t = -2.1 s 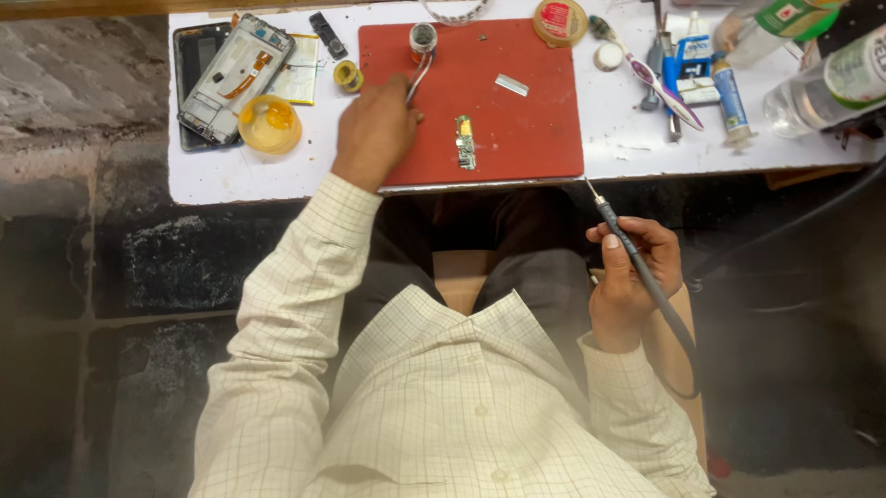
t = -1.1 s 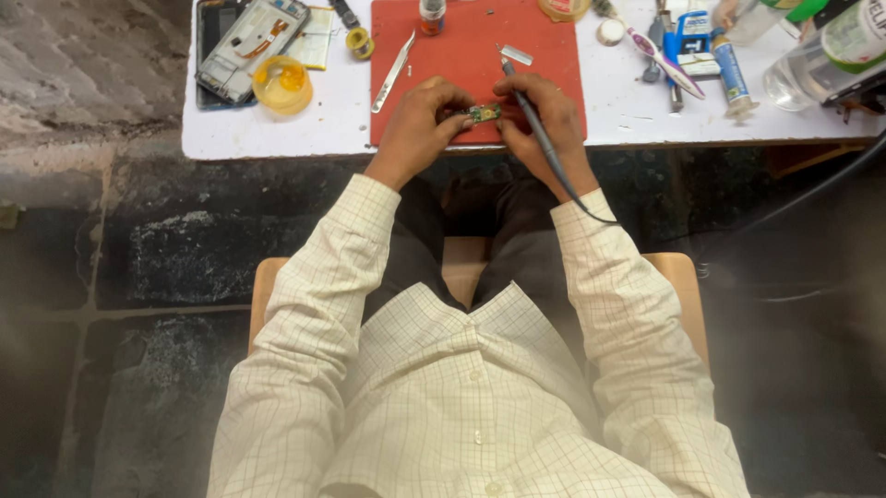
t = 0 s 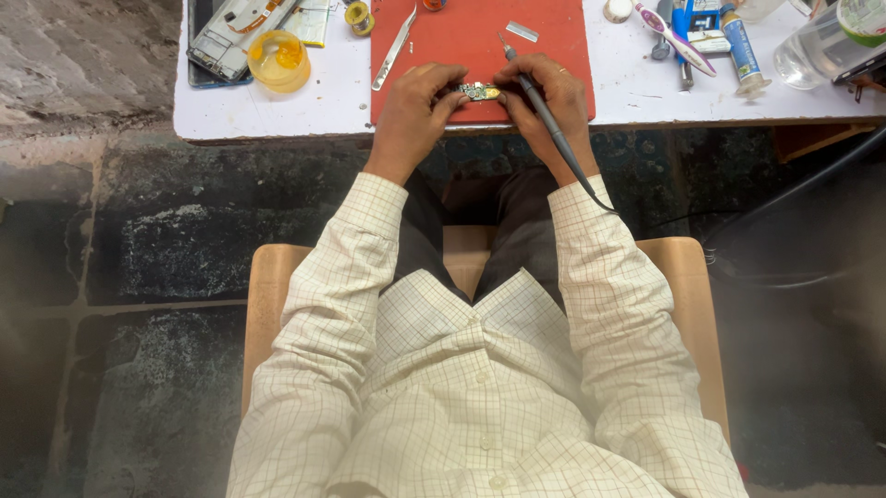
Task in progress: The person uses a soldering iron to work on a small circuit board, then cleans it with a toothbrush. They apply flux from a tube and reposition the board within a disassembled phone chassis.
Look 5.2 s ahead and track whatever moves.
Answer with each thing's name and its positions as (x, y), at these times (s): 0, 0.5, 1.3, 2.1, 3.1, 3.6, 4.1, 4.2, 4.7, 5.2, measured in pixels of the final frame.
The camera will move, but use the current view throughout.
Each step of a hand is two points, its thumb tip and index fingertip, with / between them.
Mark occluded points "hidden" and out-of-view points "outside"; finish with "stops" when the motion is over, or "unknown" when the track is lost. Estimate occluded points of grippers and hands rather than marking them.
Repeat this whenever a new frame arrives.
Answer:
grey soldering iron: (540, 108) (557, 105) stops
left hand: (466, 96)/(461, 73) (466, 96)/(464, 86) (468, 79)/(453, 73) stops
right hand: (500, 91)/(504, 72) (517, 69)/(513, 59) (521, 106)/(521, 94) (516, 101)/(516, 93) stops

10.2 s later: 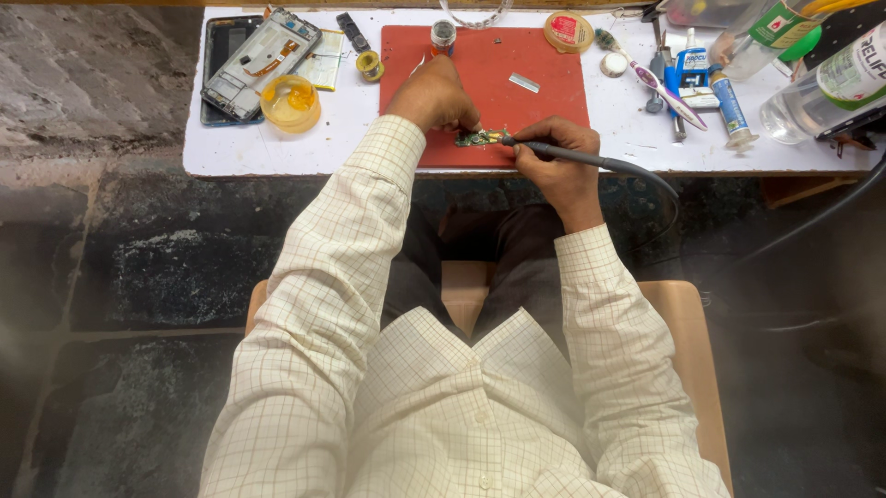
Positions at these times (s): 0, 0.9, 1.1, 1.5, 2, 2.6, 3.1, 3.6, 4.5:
grey soldering iron: (562, 154) (565, 155) (565, 155) (565, 155) (565, 154) (561, 153) (571, 169) (580, 182) (583, 200)
left hand: (469, 126)/(457, 121) (470, 125)/(456, 120) (468, 126)/(456, 121) (468, 126)/(456, 121) (469, 126)/(457, 122) (470, 126)/(458, 121) (471, 127)/(458, 123) (462, 156)/(453, 135) (466, 130)/(478, 126)
right hand: (520, 143)/(520, 138) (523, 144)/(524, 138) (523, 144)/(523, 138) (522, 144)/(523, 139) (523, 144)/(523, 136) (519, 144)/(522, 137) (533, 150)/(537, 145) (550, 165)/(552, 156) (550, 182)/(556, 168)

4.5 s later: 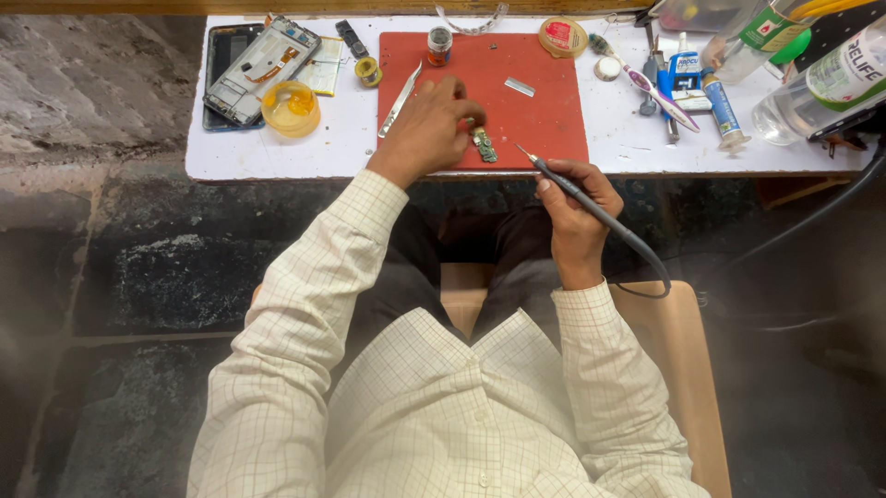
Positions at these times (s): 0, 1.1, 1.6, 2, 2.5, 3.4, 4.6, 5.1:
grey soldering iron: (577, 195) (556, 166) (550, 166) (553, 168) (549, 170) (587, 214) hidden hidden
left hand: (463, 128)/(475, 124) (473, 136)/(452, 132) (476, 138)/(456, 123) (476, 140)/(456, 125) (473, 141)/(457, 136) stops
right hand: (545, 178)/(551, 164) (516, 145)/(518, 148) (513, 145)/(515, 150) (516, 149)/(518, 153) (514, 150)/(515, 153) (557, 195)/(556, 192) unknown

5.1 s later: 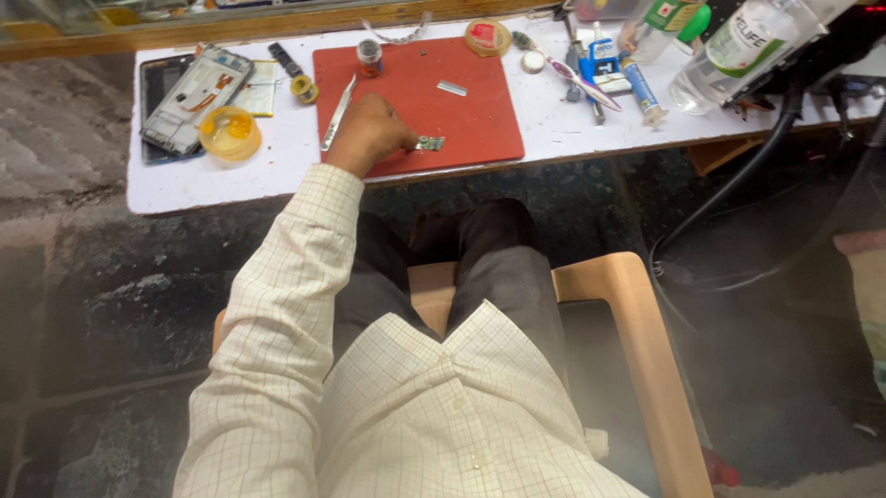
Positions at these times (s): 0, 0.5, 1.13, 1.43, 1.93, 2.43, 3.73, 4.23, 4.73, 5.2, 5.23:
small green circuit board: (426, 142) (413, 139) (409, 144) (405, 148) (416, 145) (423, 141) (416, 135) stops
white and purple toothbrush: (573, 76) (573, 76) (573, 76) (573, 76) (573, 76) (573, 76) hidden hidden hidden (501, 346) (508, 339)
left hand: (414, 142)/(395, 141) (398, 137)/(386, 137) (394, 144)/(387, 147) (391, 148)/(385, 154) (402, 143)/(392, 141) (405, 143)/(402, 133) (398, 143)/(391, 136) (397, 140)/(393, 135) (400, 143)/(399, 138) (389, 146)/(395, 138) (389, 149)/(395, 139)

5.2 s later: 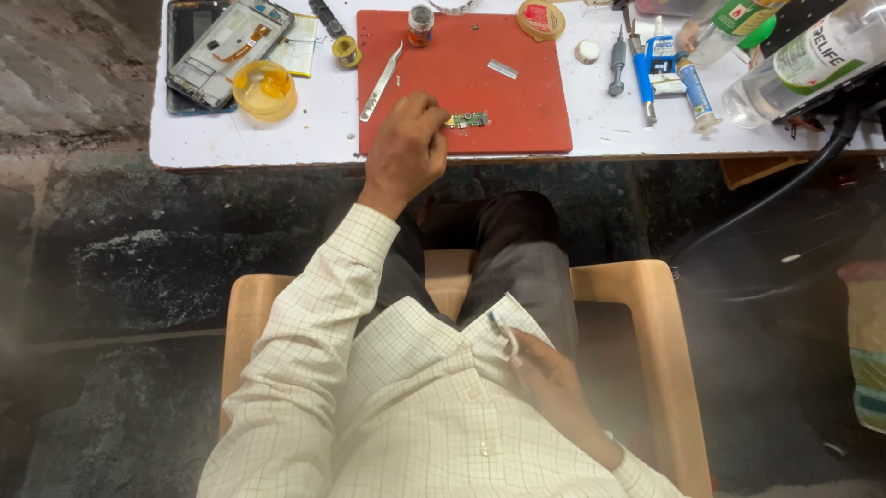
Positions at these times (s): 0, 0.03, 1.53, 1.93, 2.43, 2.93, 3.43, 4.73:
white and purple toothbrush: (514, 346) (522, 340) (530, 164) (536, 165) (519, 161) (537, 157) (518, 159) (581, 207)
right hand: (514, 354)/(503, 333) (519, 347)/(509, 327) (532, 182)/(511, 146) (532, 177)/(511, 147) (529, 174)/(511, 147) (532, 174)/(512, 145) (522, 174)/(505, 147) (579, 223)/(581, 192)

